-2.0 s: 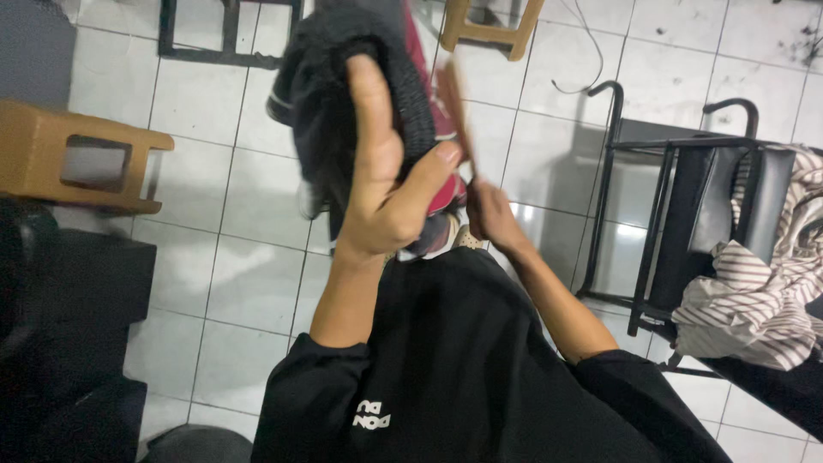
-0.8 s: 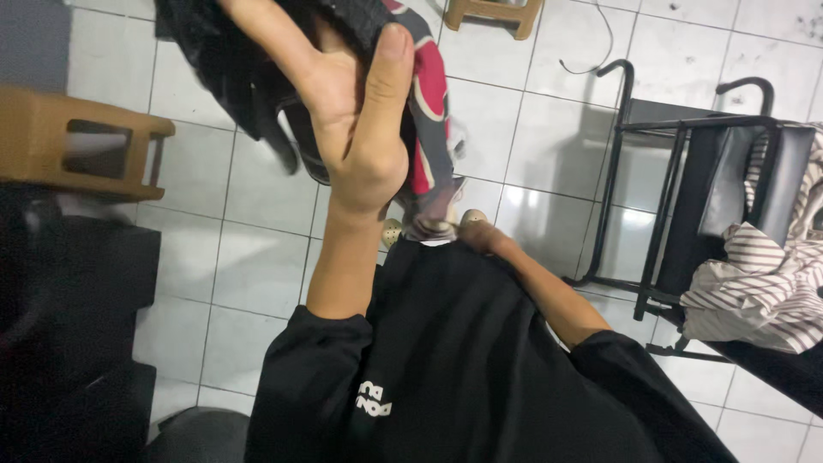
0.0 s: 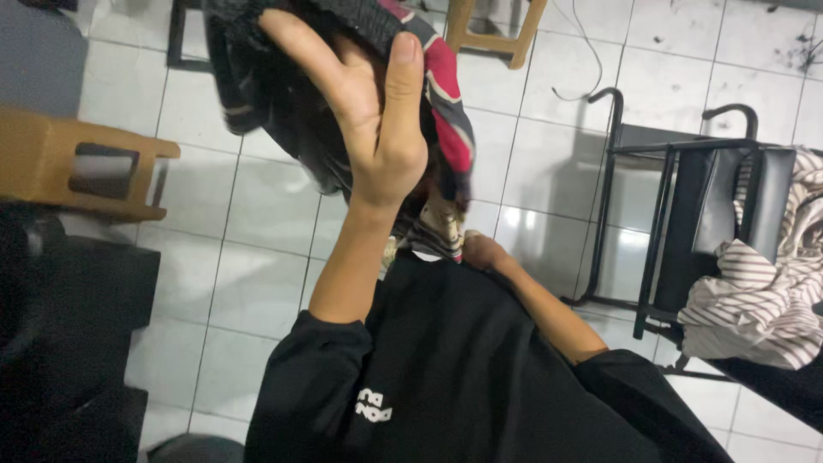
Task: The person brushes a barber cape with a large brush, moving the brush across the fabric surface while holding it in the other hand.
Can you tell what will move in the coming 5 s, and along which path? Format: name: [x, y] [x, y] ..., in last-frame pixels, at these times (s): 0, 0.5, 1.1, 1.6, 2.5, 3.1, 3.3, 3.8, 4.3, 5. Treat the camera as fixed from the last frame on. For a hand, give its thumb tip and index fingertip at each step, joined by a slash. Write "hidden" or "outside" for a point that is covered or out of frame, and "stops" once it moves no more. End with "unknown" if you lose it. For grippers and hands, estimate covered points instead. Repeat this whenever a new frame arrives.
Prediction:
patterned barber cape: [354, 109] [346, 98] [377, 108] [325, 107] [368, 108] [349, 132] [394, 173] [435, 225] [488, 196] [446, 190]
large wooden brush: [458, 151] [450, 186] [488, 98] [473, 164] [533, 96] [479, 130] [522, 130] [458, 184] [611, 116] [458, 132]
left hand: [407, 42]/outside [399, 9]/outside [400, 15]/outside [394, 39]/outside [391, 72]/[294, 28] [399, 131]/[328, 94] [429, 193]/[379, 164] [435, 251]/[430, 204] [490, 193]/[489, 201] [429, 149]/[442, 135]
right hand: [454, 247]/[456, 246] [484, 194]/[478, 214] [518, 167]/[498, 193] [499, 185]/[491, 193] [504, 193]/[488, 216] [469, 206]/[487, 205] [444, 231]/[452, 184] [466, 243]/[474, 239] [541, 210]/[546, 212] [490, 188]/[494, 223]

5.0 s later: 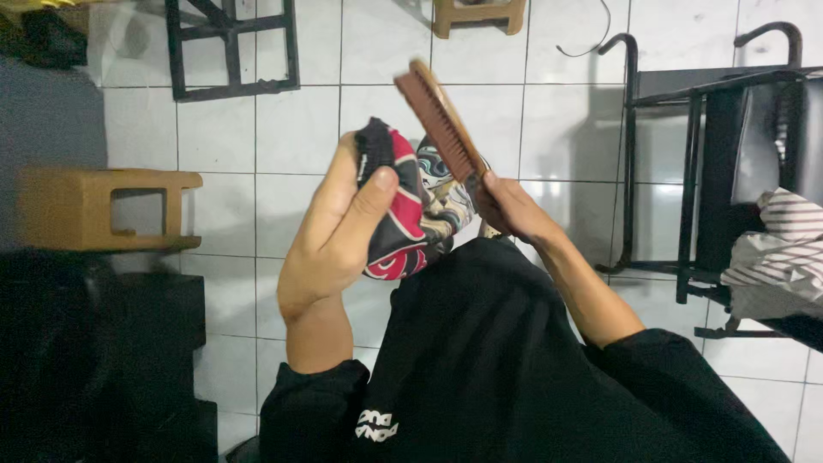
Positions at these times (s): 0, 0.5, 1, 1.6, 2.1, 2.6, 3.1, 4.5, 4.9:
patterned barber cape: [409, 206] [379, 224] [440, 183] [435, 180] [401, 187] [382, 153] [410, 119] [355, 92] [307, 114]
large wooden brush: [444, 129] [448, 210] [409, 123] [526, 131] [476, 167] [445, 190] [482, 123] [491, 99] [446, 158]
left hand: [380, 170]/[396, 150] [328, 203]/[328, 148] [431, 174]/[436, 104] [437, 198]/[377, 109] [422, 209]/[259, 130] [391, 178]/[349, 103] [434, 162]/[383, 76] [410, 137]/[317, 37] [350, 142]/[234, 58]
right hand: [487, 179]/[498, 213] [489, 241]/[503, 236] [477, 229]/[462, 218] [503, 222]/[478, 224] [478, 228]/[476, 222] [457, 204]/[459, 208] [503, 178]/[476, 179] [471, 193]/[457, 191] [461, 194]/[470, 197]

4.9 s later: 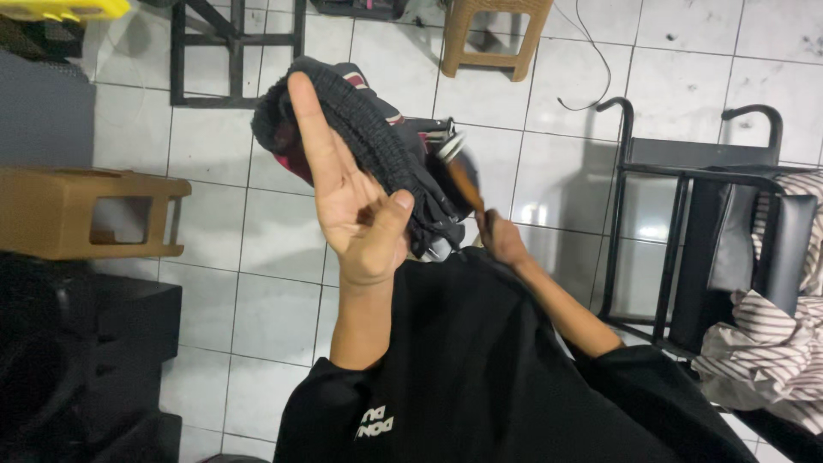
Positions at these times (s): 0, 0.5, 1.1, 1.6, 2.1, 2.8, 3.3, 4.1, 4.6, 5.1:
patterned barber cape: [373, 154] [363, 155] [369, 137] [395, 176] [393, 164] [477, 195] [489, 213] [473, 218] [423, 210] [452, 192]
large wooden brush: [463, 180] [428, 178] [444, 157] [508, 118] [475, 217] [477, 221] [479, 207] [537, 142] [487, 240] [454, 221]
left hand: [414, 188]/[305, 91] [406, 204]/[290, 96] [432, 182]/[308, 92] [383, 193]/[339, 101] [379, 163]/[294, 53] [457, 222]/[455, 120] [449, 246]/[482, 173] [435, 243]/[480, 192] [359, 236]/[397, 163] [428, 246]/[463, 160]
right hand: [474, 217]/[482, 221] [457, 222]/[460, 219] [450, 233]/[461, 215] [523, 191]/[507, 212] [495, 248]/[490, 252] [478, 237]/[484, 244] [510, 215]/[493, 235] [559, 205]/[535, 223] [489, 245]/[505, 259] [470, 233]/[466, 247]

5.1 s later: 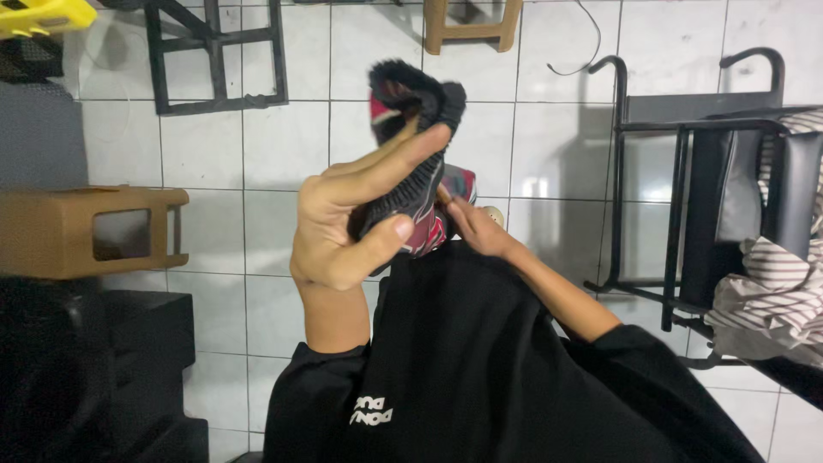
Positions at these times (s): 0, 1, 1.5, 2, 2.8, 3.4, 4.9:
patterned barber cape: [414, 174] [446, 190] [425, 170] [435, 150] [426, 171] [439, 174] [431, 234]
large wooden brush: [444, 195] [550, 139] [498, 87] [486, 141] [547, 112] [499, 222] [502, 217]
left hand: [396, 232]/[421, 138] [437, 220]/[424, 179] [315, 146]/[317, 108] [388, 213]/[368, 194] [338, 188]/[331, 167] [391, 259]/[392, 250] [377, 305]/[373, 287]
right hand: [461, 206]/[459, 220] [496, 203]/[512, 209] [544, 134]/[541, 127] [535, 198]/[533, 171] [550, 155]/[552, 123] [522, 243]/[520, 230] [527, 265]/[528, 254]

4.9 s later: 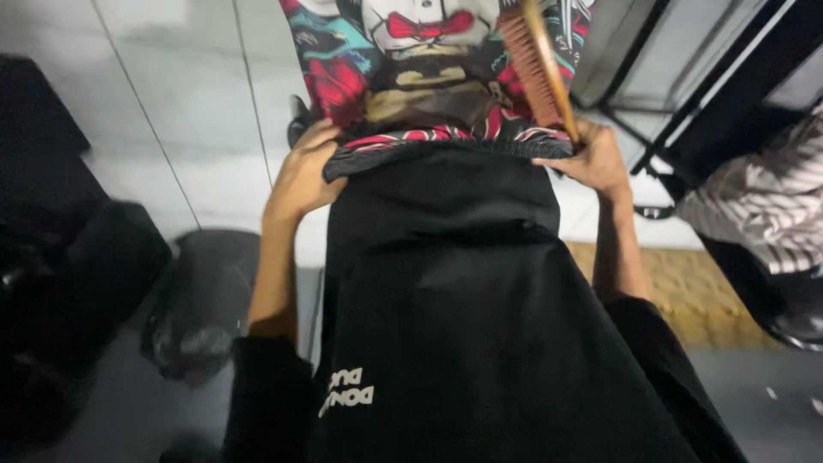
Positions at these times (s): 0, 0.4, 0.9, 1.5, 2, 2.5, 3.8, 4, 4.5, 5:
patterned barber cape: [431, 80] [420, 122] [420, 130] [436, 106] [519, 122] [548, 113] [479, 135] [501, 137] [556, 146] [495, 159]
large wooden brush: [540, 67] [507, 123] [514, 103] [588, 60] outside [805, 33] [792, 79] [694, 89] outside [690, 156]
left hand: [341, 177]/[336, 153] [335, 177]/[337, 176] [340, 172]/[337, 160] [316, 144]/[314, 145] [262, 116]/[266, 108] [332, 141]/[336, 126] [219, 139]/[222, 136] [274, 147]/[276, 145] [324, 142]/[308, 141] [214, 152]/[219, 120]
right hand: [549, 151]/[554, 133] [525, 172]/[531, 176] [523, 155]/[525, 152] [583, 108]/[595, 121] [789, 120]/[811, 132] [775, 111]/[783, 129] [685, 153]/[723, 154] [742, 153]/[750, 130] outside [745, 207]/[774, 189]

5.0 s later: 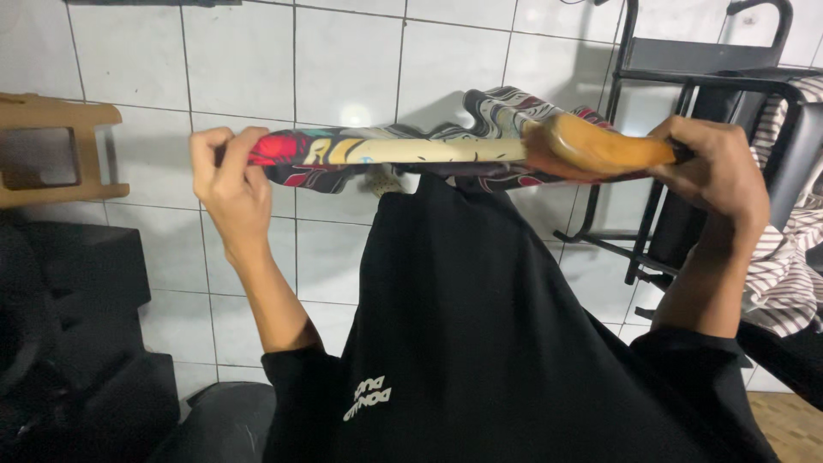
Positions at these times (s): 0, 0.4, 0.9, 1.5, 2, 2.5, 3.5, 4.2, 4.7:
patterned barber cape: [444, 150] [439, 149] [456, 166] [436, 122] [441, 137] [458, 168] [504, 141] [535, 157] [548, 162]
large wooden brush: [592, 148] [681, 89] [759, 108] [598, 74] [519, 144] [513, 63] [751, 123] [806, 164] [821, 186]
left hand: [249, 165]/[257, 130] [237, 168]/[241, 149] [258, 194]/[250, 199] [442, 165]/[431, 140] [463, 210]/[466, 186] [480, 239]/[488, 231] [433, 168]/[427, 153] [407, 164]/[406, 156] [385, 149]/[386, 139]
right hand: [645, 172]/[656, 153] [679, 146]/[698, 131] [714, 166]/[714, 165] [530, 155]/[522, 162] [479, 216]/[472, 204] [480, 156]/[514, 139] [617, 151]/[628, 170] [728, 182]/[796, 159] [764, 186]/[775, 183]

